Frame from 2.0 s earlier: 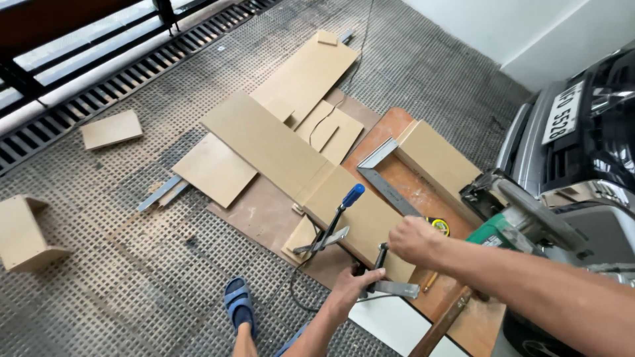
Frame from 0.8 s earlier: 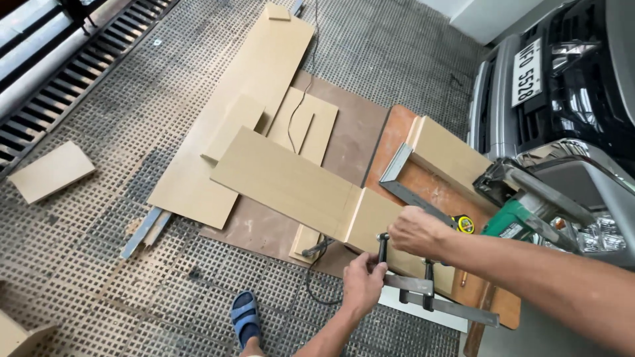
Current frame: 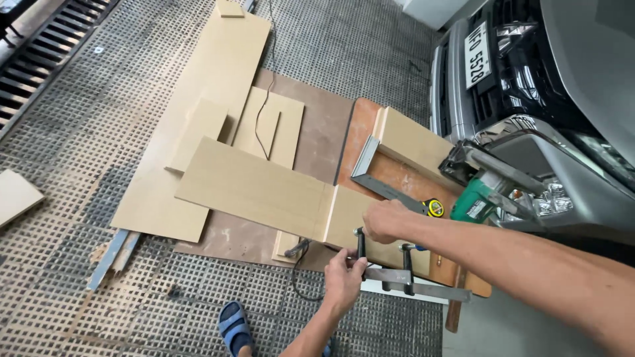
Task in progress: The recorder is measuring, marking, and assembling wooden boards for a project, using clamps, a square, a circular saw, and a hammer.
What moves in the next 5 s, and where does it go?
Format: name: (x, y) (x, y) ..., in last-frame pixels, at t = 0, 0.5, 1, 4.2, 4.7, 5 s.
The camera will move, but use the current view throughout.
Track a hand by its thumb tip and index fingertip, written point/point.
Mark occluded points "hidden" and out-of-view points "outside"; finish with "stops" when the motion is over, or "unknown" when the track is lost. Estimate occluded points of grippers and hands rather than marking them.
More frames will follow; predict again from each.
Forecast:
blue-handled bar clamp: (362, 254) (364, 258) (367, 261) (385, 257) stops
left hand: (364, 260)/(359, 254) (365, 259)/(359, 254) (347, 268)/(344, 266) (111, 223)/(111, 203) (221, 160)/(214, 119) (225, 163)/(223, 140)
right hand: (368, 230)/(379, 227) (377, 232)/(382, 234) (381, 227)/(380, 227) unknown

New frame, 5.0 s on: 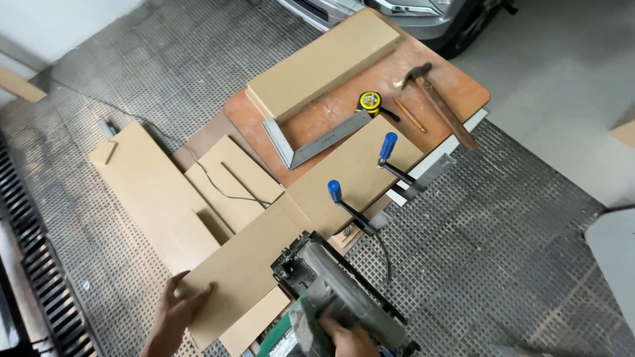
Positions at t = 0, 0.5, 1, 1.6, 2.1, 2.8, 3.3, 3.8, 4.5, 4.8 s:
green circular saw: hidden (317, 300) (314, 298) (313, 295) (312, 296) (307, 291) (301, 283) (297, 277) (291, 270) (288, 268)
left hand: (208, 287)/(191, 274) (209, 284)/(192, 274) (204, 286)/(196, 294) (203, 286)/(192, 291) (232, 252)/(224, 240) (233, 249)/(228, 237) (233, 250)/(228, 236) (230, 251)/(225, 237) stops

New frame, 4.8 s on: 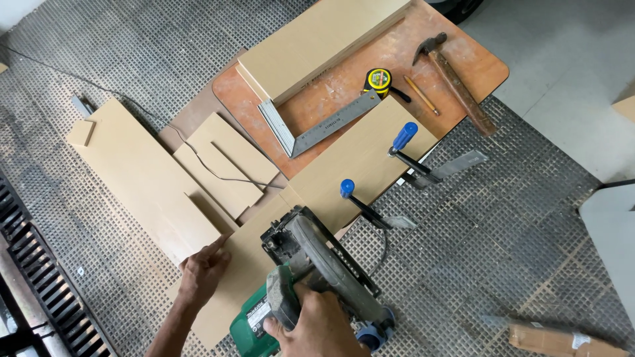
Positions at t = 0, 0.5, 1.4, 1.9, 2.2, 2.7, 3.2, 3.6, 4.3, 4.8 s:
green circular saw: (301, 278) (298, 270) (285, 263) (280, 257) (280, 253) (282, 247) (278, 244) (265, 247) (261, 264) (258, 261)
rectangular wooden board: (238, 268) (238, 268) (238, 268) (238, 268) (238, 268) (230, 260) (226, 257) (221, 260) (220, 264) (222, 255)
left hand: (226, 255)/(222, 237) (224, 253)/(221, 237) (221, 255)/(222, 236) (223, 256)/(223, 237) (223, 257)/(223, 237) (222, 258)/(225, 242) (234, 263)/(234, 259) (233, 272)/(233, 253) (227, 274)/(232, 254) (228, 266)/(224, 256)
right hand: (269, 323)/(284, 300) (264, 315)/(282, 300) (249, 304)/(267, 292) (244, 298)/(262, 293) (242, 292)/(262, 287) (241, 288)/(260, 277) (236, 283)/(254, 270) (228, 285)/(249, 279) (226, 290)/(243, 294) (219, 290)/(240, 296)

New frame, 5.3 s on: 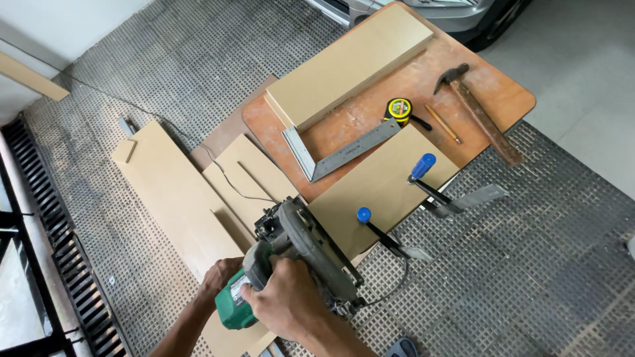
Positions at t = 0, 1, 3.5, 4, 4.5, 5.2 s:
green circular saw: (283, 260) (281, 250) hidden hidden hidden outside
rectangular wooden board: hidden hidden (281, 333) (350, 148) (358, 118) outside
wooden-handled claw hammer: (478, 112) (478, 112) (478, 112) (478, 112) (478, 112) (495, 120)
left hand: (248, 270)/(246, 273) (247, 278)/(244, 278) (227, 303)/(229, 325) (317, 128)/(293, 146) (327, 128)/(304, 118) (509, 77)/(472, 86)

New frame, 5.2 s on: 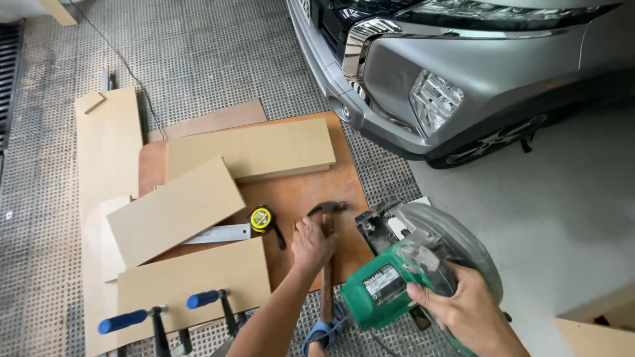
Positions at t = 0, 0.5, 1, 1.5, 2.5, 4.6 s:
green circular saw: (422, 263) (397, 239) (313, 212) (320, 213) (350, 180) (350, 180)
wooden-handled claw hammer: (327, 258) (302, 251) (227, 277) (272, 267) outside hidden
left hand: (339, 234)/(315, 223) (306, 210)/(288, 202) (238, 241)/(220, 224) (272, 231)/(263, 218) outside outside
right hand: (408, 285)/(420, 289) (384, 256)/(388, 251) (314, 245)/(314, 236) (328, 244)/(323, 224) outside (298, 267)/(305, 249)

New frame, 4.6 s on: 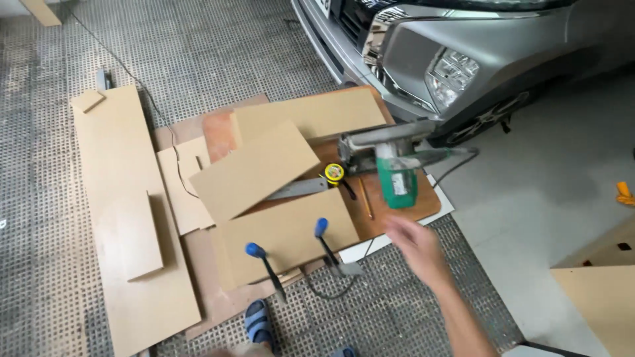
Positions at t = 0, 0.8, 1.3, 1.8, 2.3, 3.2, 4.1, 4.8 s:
rectangular wooden board: (255, 172) (252, 164) (273, 178) (295, 193) (292, 192) (291, 194) (302, 197) (344, 171)
left hand: (223, 339)/(220, 325) (207, 175)/(210, 174) (216, 200)/(216, 191) (232, 215)/(229, 199) (232, 219)/(232, 211) (231, 216)/(227, 213) (260, 216)/(258, 202) (347, 165)/(352, 142)
right hand: (390, 232)/(388, 218) (314, 191)/(311, 185) (324, 177)/(322, 166) (347, 191)/(348, 192) (345, 190)/(344, 188) (343, 192)/(343, 190) (371, 168)/(373, 170) (375, 229)/(377, 227)

